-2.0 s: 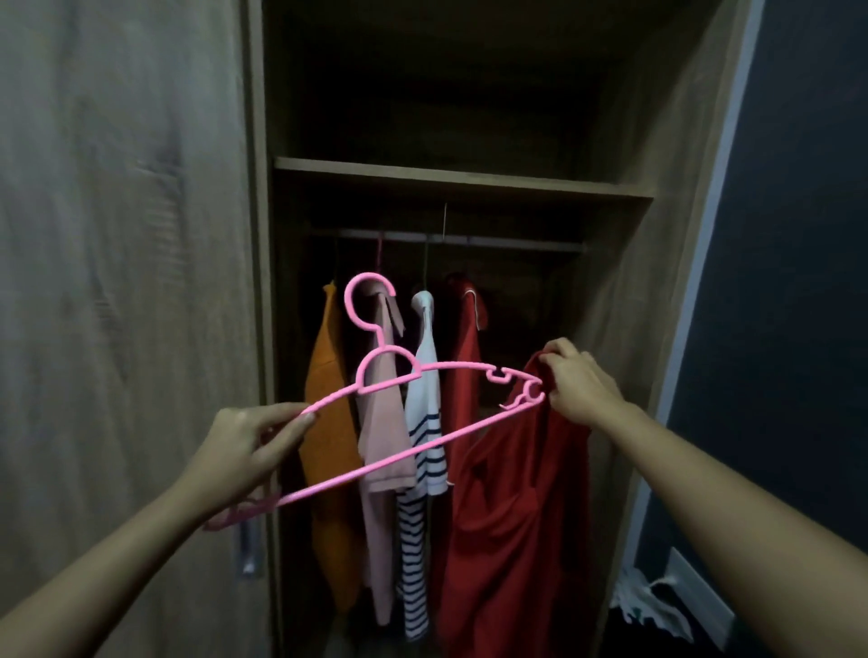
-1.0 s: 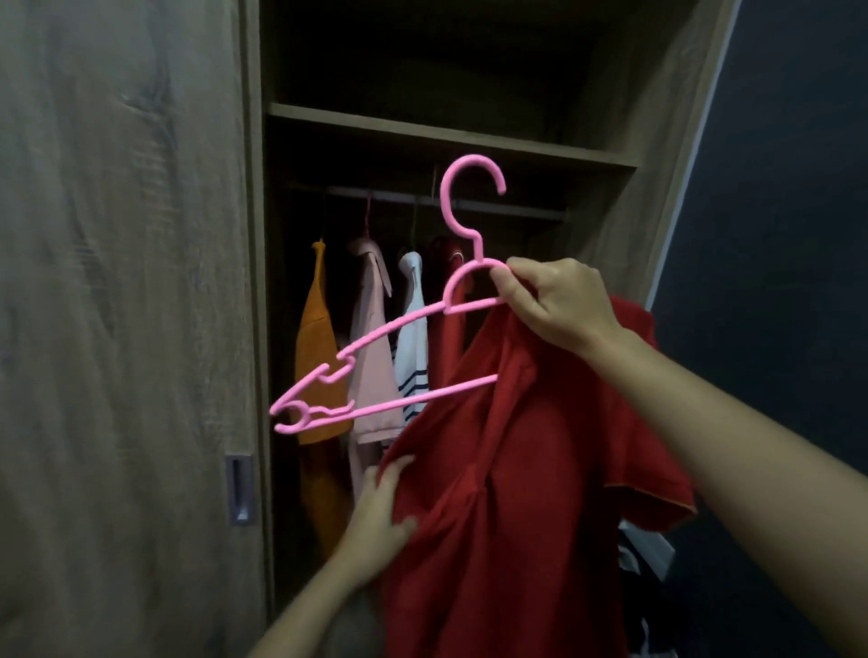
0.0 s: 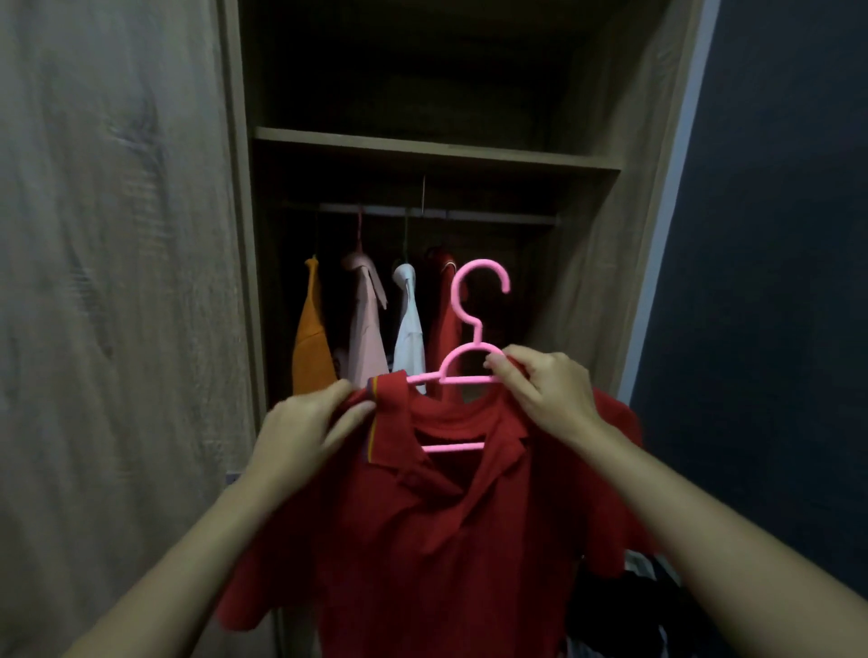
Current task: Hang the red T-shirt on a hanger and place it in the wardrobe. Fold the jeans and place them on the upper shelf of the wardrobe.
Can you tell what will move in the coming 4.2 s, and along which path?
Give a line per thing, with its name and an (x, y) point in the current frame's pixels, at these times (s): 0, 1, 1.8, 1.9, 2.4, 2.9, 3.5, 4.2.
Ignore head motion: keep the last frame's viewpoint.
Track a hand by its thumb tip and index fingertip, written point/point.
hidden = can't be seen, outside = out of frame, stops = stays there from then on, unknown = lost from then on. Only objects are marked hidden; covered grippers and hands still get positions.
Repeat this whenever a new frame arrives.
pink plastic hanger: (472, 379) (454, 318) (484, 316) (506, 318) (521, 252) (501, 247) stops
red polo T-shirt with yellow trim: (441, 529) (434, 502) (452, 477) (468, 474) (536, 400) (506, 378) (510, 372) (510, 372)
left hand: (379, 407)/(360, 399) (309, 333)/(325, 332) (399, 364)/(384, 366) (461, 364)/(437, 365) (535, 308)/(528, 300) (517, 294)/(512, 286) (449, 333)/(427, 302) outside
right hand: (495, 358)/(495, 363) (550, 338)/(551, 353) (526, 315)/(543, 308) (504, 301)/(499, 324) (499, 265)/(505, 271) (489, 263)/(487, 266) (447, 265)/(442, 251) outside

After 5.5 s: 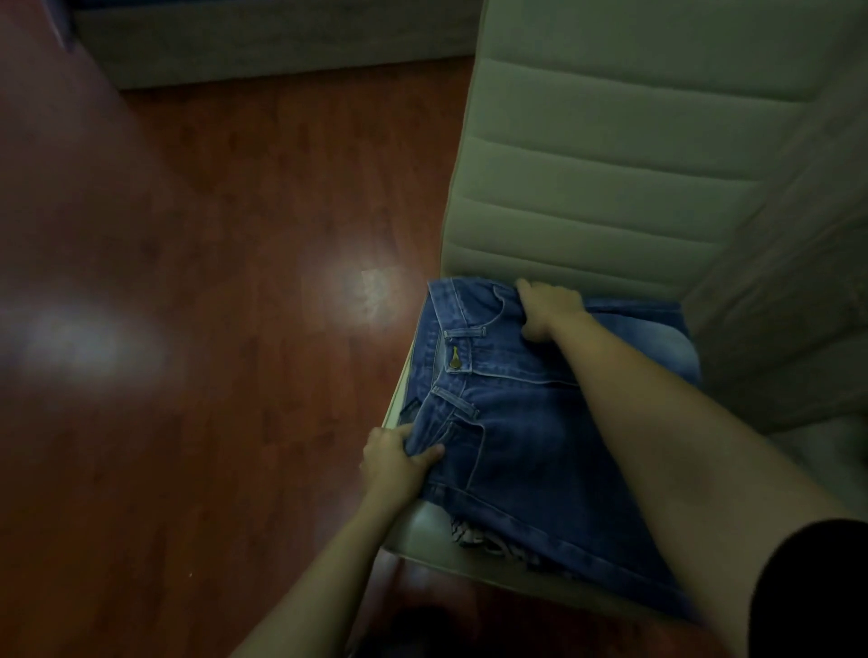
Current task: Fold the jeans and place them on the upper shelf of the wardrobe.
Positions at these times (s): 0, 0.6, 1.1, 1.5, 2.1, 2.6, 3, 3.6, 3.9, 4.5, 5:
blue jeans: (556, 441) outside hidden hidden hidden hidden hidden hidden hidden hidden hidden
left hand: (444, 443)/(426, 452) outside/(788, 364) unknown
right hand: (520, 328)/(520, 287) outside unknown

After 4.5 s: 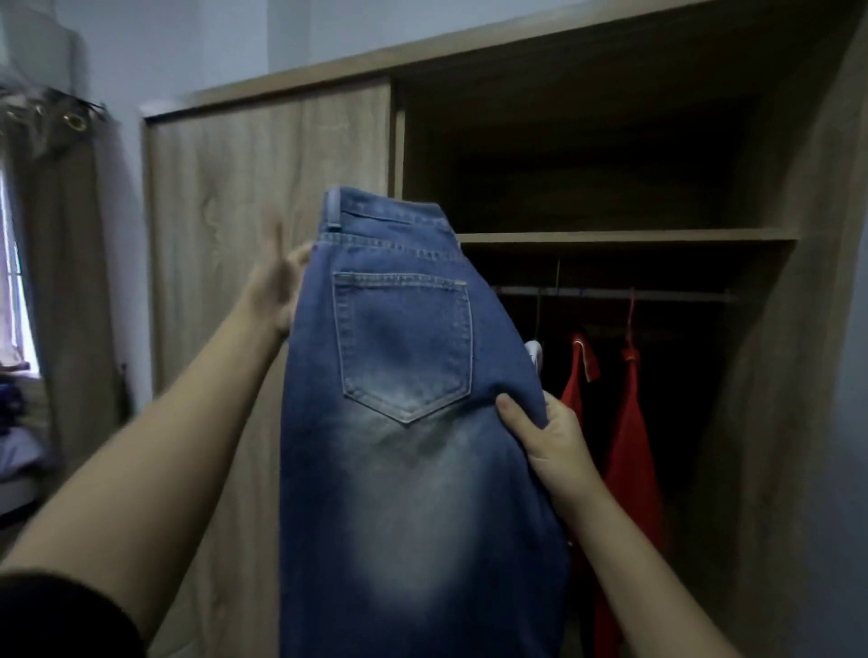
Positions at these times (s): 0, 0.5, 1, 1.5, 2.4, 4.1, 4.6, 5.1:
blue jeans: (414, 441) (406, 570) (384, 545) (375, 526) (361, 540) (348, 554) (323, 577) (330, 611)
left hand: (307, 221)/(342, 248) (320, 448)/(340, 465) (273, 381)/(298, 366) (317, 386)/(296, 351) (241, 434)/(294, 450) (280, 442)/(280, 430) (270, 410)/(266, 430) (267, 523)/(270, 506)
right hand: (499, 398)/(492, 390) (489, 474)/(483, 465) (511, 377)/(492, 384) (494, 418)/(516, 384) (434, 456)/(434, 450) (451, 451)/(475, 415) (423, 462)/(420, 463) (411, 554)/(437, 494)

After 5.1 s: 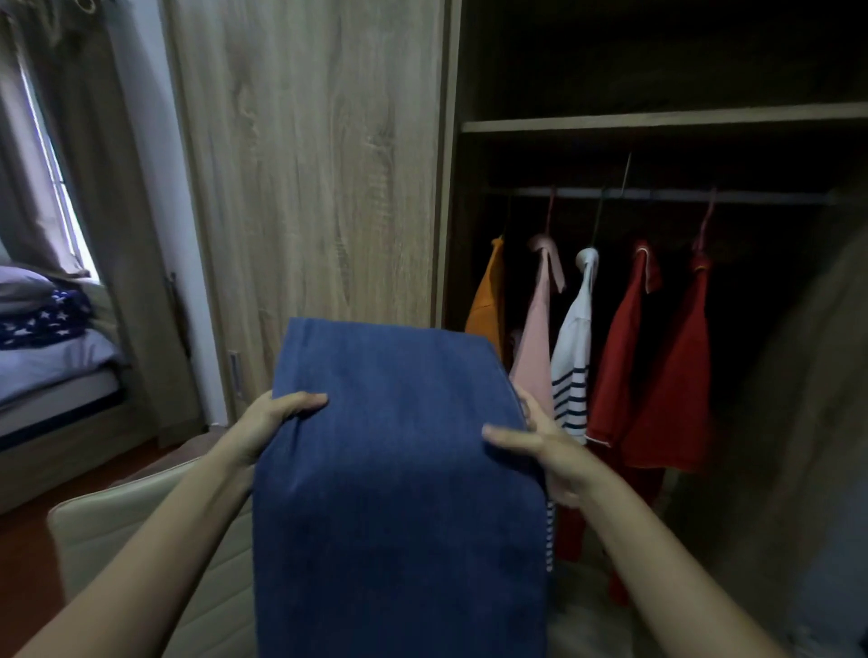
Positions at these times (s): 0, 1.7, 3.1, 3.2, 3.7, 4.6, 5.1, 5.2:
blue jeans: (400, 482) (412, 492) (343, 457) (346, 443) (452, 429) (723, 74) (717, 95) (717, 99)
left hand: (338, 406)/(338, 392) (340, 425)/(326, 378) (292, 325)/(290, 346) (294, 342)/(298, 356) (386, 422)/(378, 388) (653, 64)/(614, 63) (677, 120)/(703, 59) (659, 134)/(695, 58)
right hand: (476, 439)/(494, 391) (485, 453)/(497, 392) (435, 447)/(453, 420) (449, 435)/(458, 415) (519, 462)/(550, 403) (800, 44)/outside (747, 117)/(742, 61) (757, 126)/(750, 58)

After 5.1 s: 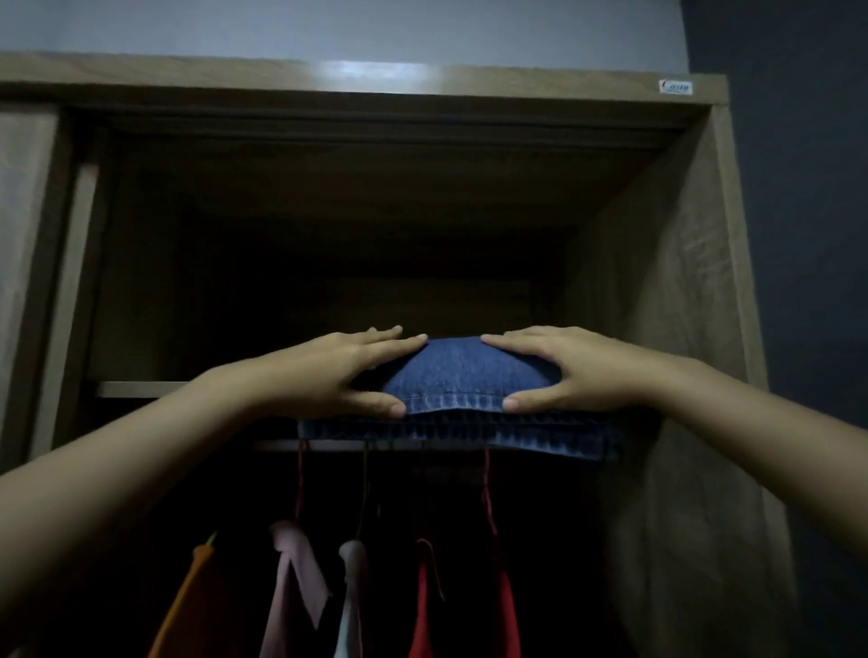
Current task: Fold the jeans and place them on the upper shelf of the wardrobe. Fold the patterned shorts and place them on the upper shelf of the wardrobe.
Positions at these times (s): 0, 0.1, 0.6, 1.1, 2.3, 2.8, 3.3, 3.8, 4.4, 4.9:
blue jeans: (456, 387) (458, 386) (462, 375) (509, 327) (521, 341) (519, 361) (525, 362) (542, 371) hidden hidden
left hand: (414, 415)/(433, 330) (399, 422)/(425, 327) (383, 399)/(394, 335) (439, 327)/(445, 283) (417, 348)/(431, 322) (412, 378)/(453, 325) (393, 388)/(442, 338) (329, 573)/(354, 451) unknown
right hand: (498, 410)/(475, 335) (511, 416)/(481, 332) (519, 397)/(486, 309) (589, 342)/(541, 263) (613, 325)/(601, 302) (630, 365)/(605, 336) (638, 366)/(619, 354) (507, 503)/(484, 440) unknown

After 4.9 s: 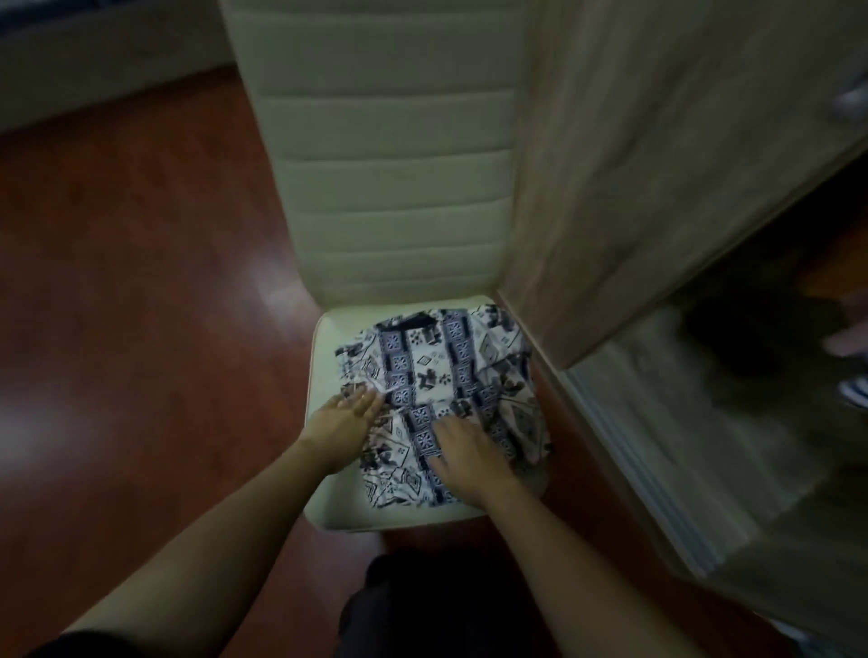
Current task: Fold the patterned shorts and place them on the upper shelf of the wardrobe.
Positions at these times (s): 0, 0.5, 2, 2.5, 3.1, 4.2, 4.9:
patterned shorts: (437, 400) (442, 405) outside hidden outside (584, 37) outside
right hand: (422, 452)/(428, 417) (393, 494)/(379, 473) unknown

